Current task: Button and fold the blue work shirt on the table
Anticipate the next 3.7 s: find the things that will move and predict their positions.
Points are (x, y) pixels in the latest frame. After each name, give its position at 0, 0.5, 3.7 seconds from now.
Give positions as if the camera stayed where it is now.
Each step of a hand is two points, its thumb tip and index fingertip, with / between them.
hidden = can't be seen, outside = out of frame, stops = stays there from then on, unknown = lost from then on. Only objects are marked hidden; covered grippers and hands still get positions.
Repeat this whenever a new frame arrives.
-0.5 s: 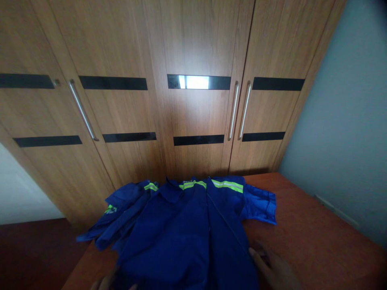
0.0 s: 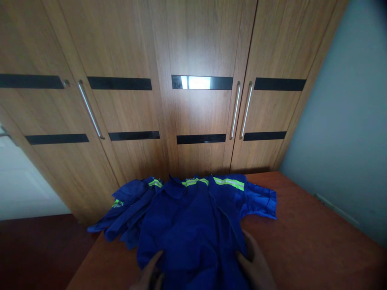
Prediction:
blue work shirt with reflective stripes: (202, 231) (213, 234) (227, 240)

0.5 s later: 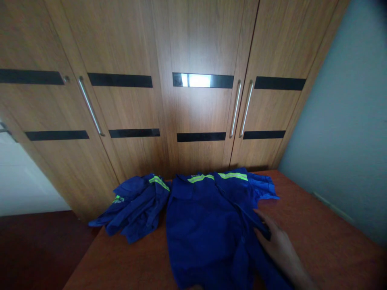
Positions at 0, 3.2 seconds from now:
blue work shirt with reflective stripes: (212, 230) (225, 235)
left hand: (181, 256)/(187, 244) (156, 246)/(159, 240)
right hand: (258, 228)/(255, 211) (297, 263)/(296, 248)

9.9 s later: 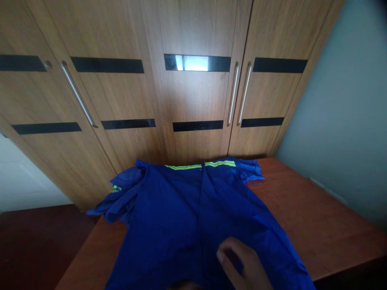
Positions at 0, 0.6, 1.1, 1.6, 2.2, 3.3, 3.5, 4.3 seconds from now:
right hand: (221, 254)/(219, 261) (216, 239)/(208, 221) (228, 233)/(224, 228) (228, 233)/(222, 237) (227, 230)/(219, 219) (226, 236)/(215, 224) (226, 238)/(215, 228) (219, 232)/(209, 224)

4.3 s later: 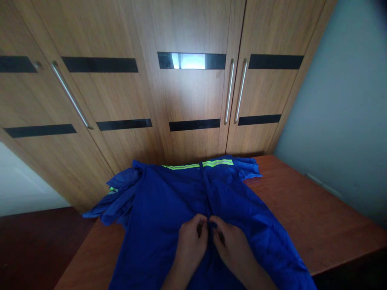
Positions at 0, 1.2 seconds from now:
right hand: (217, 232)/(207, 224) (212, 217)/(210, 225)

